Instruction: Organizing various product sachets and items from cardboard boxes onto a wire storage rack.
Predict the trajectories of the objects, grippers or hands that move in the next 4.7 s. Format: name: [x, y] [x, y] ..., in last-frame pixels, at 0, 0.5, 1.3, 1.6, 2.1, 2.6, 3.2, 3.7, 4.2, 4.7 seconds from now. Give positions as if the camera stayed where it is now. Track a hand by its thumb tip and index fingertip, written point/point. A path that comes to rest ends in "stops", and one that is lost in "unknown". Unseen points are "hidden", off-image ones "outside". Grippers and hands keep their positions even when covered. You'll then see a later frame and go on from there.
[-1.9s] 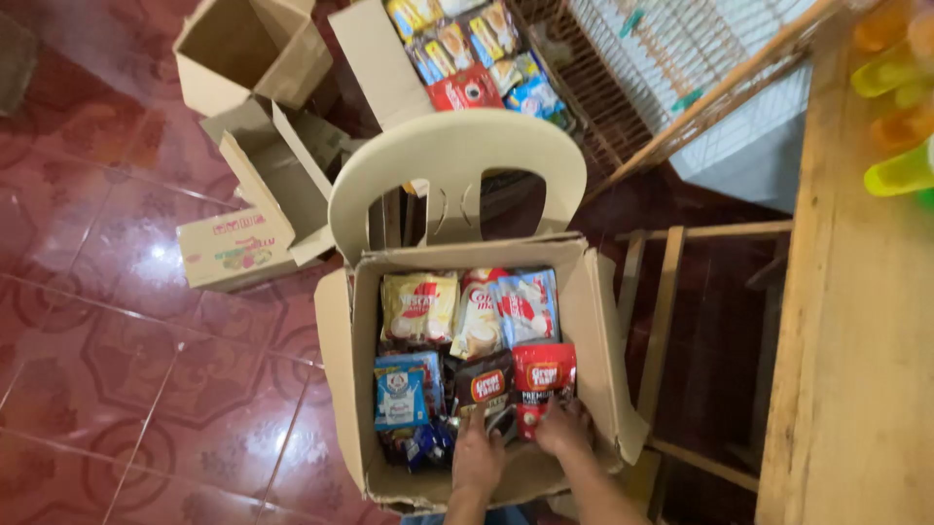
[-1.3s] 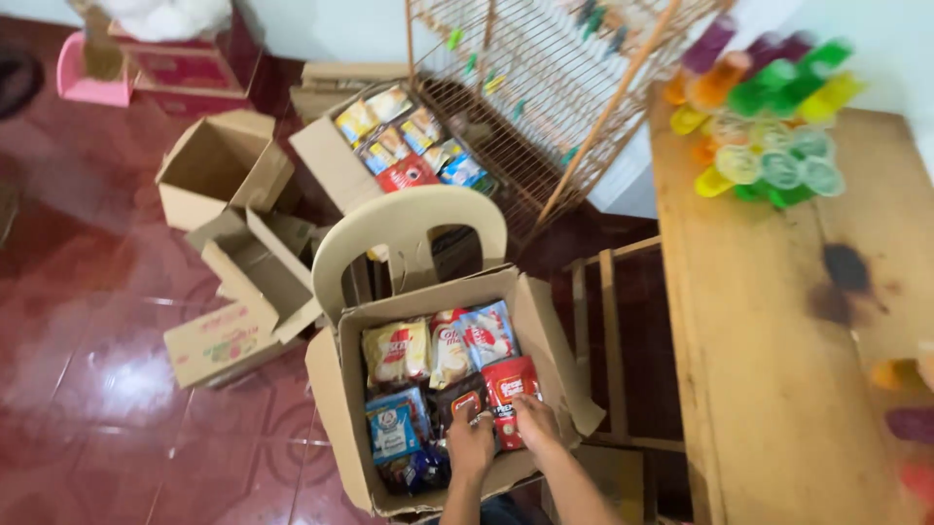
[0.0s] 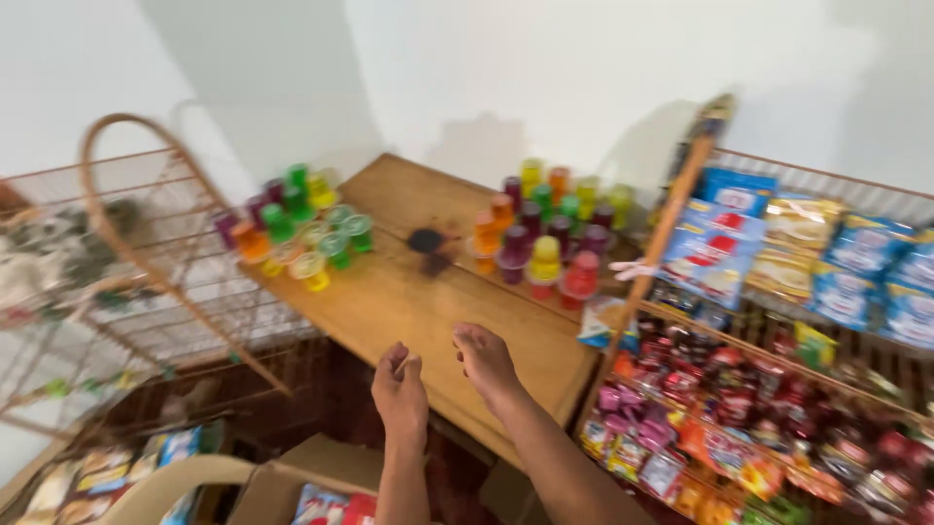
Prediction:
red Great Taste Premium coffee pouch: hidden outside outside outside outside outside outside [890, 306] [895, 308] [905, 311]
left hand: [412, 357]/[401, 345] [581, 300]/[576, 292] [880, 326]/[871, 314] [914, 351]/[907, 333] [903, 353]/[887, 335] [914, 354]/[896, 337] [903, 345]/[875, 329] [886, 339]/[867, 322] [885, 340]/[867, 316] [894, 340]/[874, 321]
right hand: [458, 331]/[451, 332] [619, 285]/[613, 309] outside/[925, 323] outside outside outside outside outside outside outside

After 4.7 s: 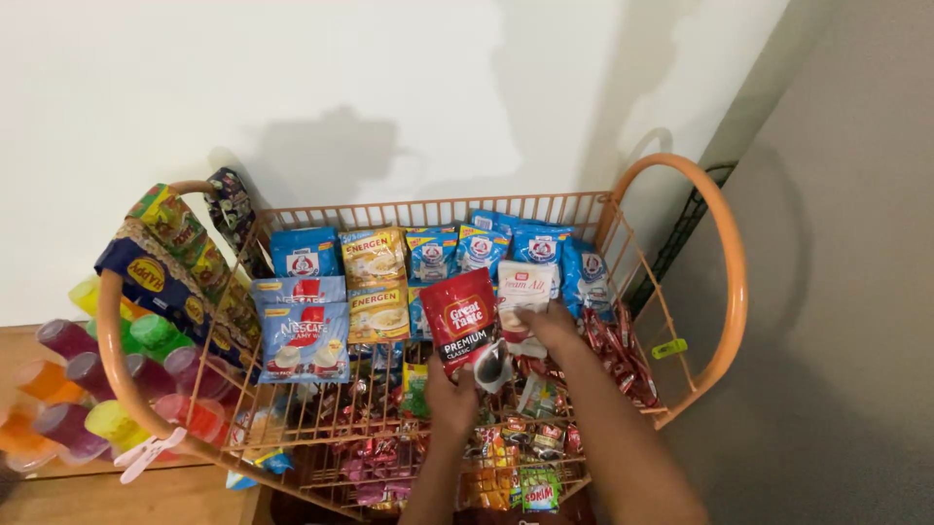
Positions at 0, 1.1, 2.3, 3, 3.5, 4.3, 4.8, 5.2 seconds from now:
red Great Taste Premium coffee pouch: [467, 328] [406, 329] outside outside outside outside outside outside
white Cream All creamer pouch: [525, 302] [478, 325] outside outside outside outside outside outside
left hand: [466, 364]/[450, 349] [405, 372]/[386, 352] outside outside outside outside outside outside
right hand: [516, 312]/[520, 304] [494, 323]/[495, 311] outside outside outside outside outside outside

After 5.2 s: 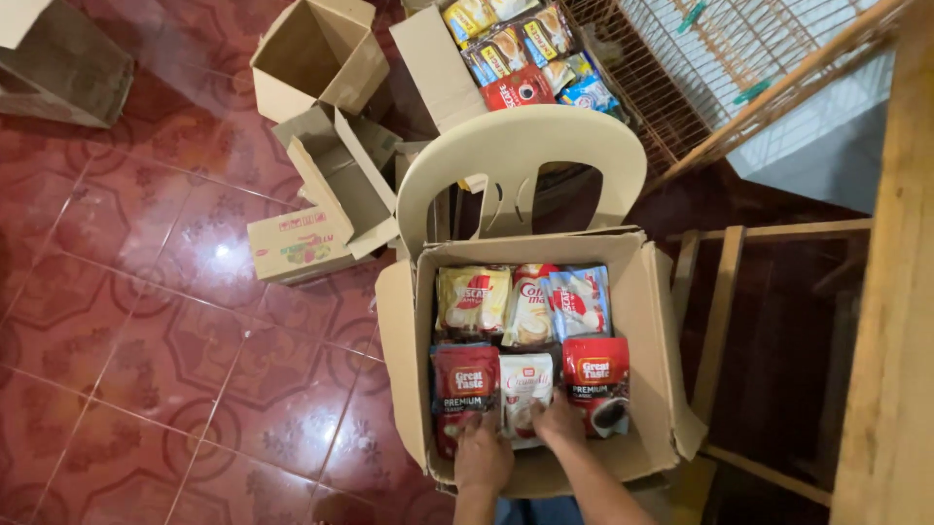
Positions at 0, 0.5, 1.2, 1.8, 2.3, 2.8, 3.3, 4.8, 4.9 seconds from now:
left hand: [499, 440]/[496, 415] [504, 433]/[492, 407] [581, 402]/[568, 370] outside outside unknown
right hand: [530, 405]/[549, 399] [531, 418]/[540, 411] [636, 412]/[621, 393] outside outside unknown

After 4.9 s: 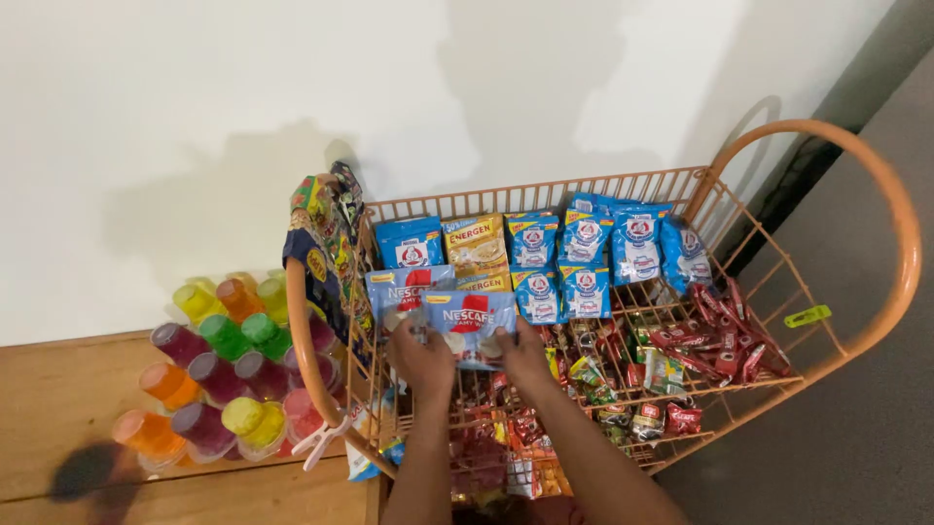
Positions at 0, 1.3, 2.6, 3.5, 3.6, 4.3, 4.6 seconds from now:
light blue Nescafe Creamy White sachet: [470, 327] [538, 339] [546, 353] outside outside outside outside
light blue Nescafe Creamy White sachet: [404, 296] [489, 317] [471, 362] outside outside outside outside
left hand: [431, 330]/[412, 319] [497, 328]/[483, 320] [462, 372]/[449, 364] outside outside outside outside
right hand: [495, 329]/[491, 320] [556, 325]/[544, 317] [544, 346]/[540, 329] outside outside outside outside

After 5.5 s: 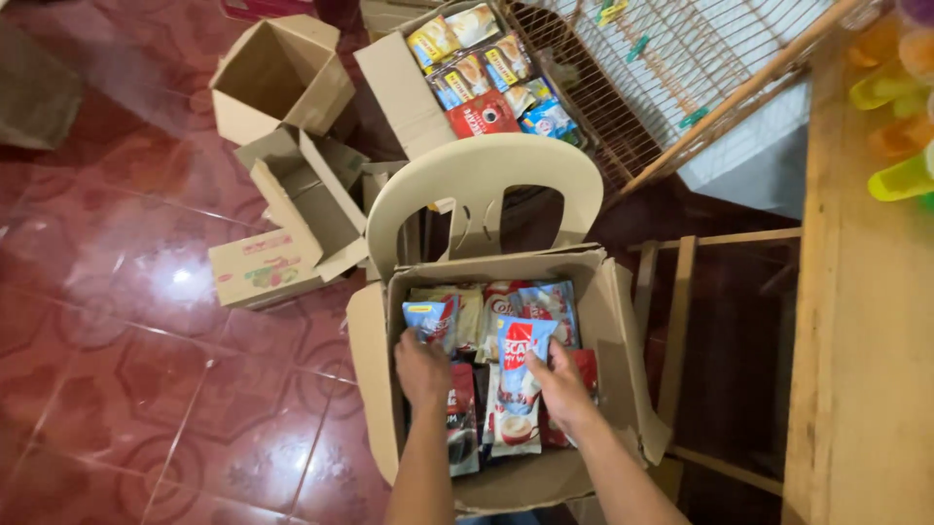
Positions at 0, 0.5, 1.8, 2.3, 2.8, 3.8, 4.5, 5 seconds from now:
light blue Nescafe Creamy White sachet: [521, 365] [502, 346] [478, 322] [478, 322] [478, 322] hidden hidden hidden
left hand: [435, 343]/[414, 329] [455, 383]/[437, 349] [468, 364]/[451, 350] [536, 377]/[529, 354] [741, 485]/[733, 447] outside outside outside
right hand: [527, 353]/[524, 339] [506, 335]/[503, 321] [508, 341]/[504, 341] [604, 403]/[588, 385] outside outside outside outside

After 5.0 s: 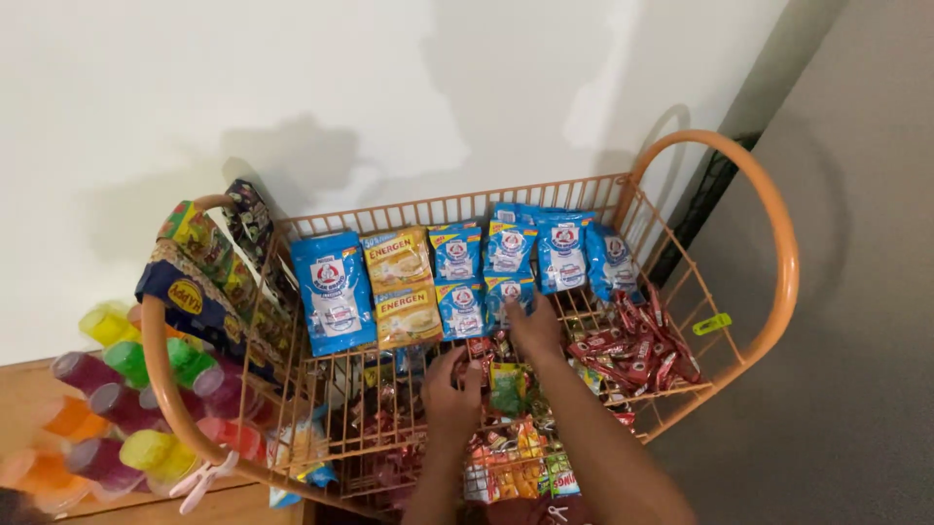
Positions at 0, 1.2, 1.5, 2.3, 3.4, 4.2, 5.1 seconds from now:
bunch of blue Bear Brand milk sachets: [508, 273] [510, 326] [489, 373] [457, 367] [470, 378] [465, 368] [477, 374]
bunch of blue Bear Brand milk sachets: [458, 280] [458, 280] [458, 280] [466, 279] [490, 308] [506, 319] [534, 330]
left hand: [475, 361]/[464, 350] [478, 363]/[455, 345] [476, 359]/[457, 339] [442, 355]/[424, 337] [452, 368]/[431, 342] [445, 362]/[420, 340] [454, 360]/[423, 338]
right hand: [506, 298]/[527, 292] [519, 332]/[514, 312] [500, 380]/[490, 355] [491, 306]/[484, 312] [501, 322]/[494, 308] [502, 305]/[500, 294] [533, 327]/[534, 306]

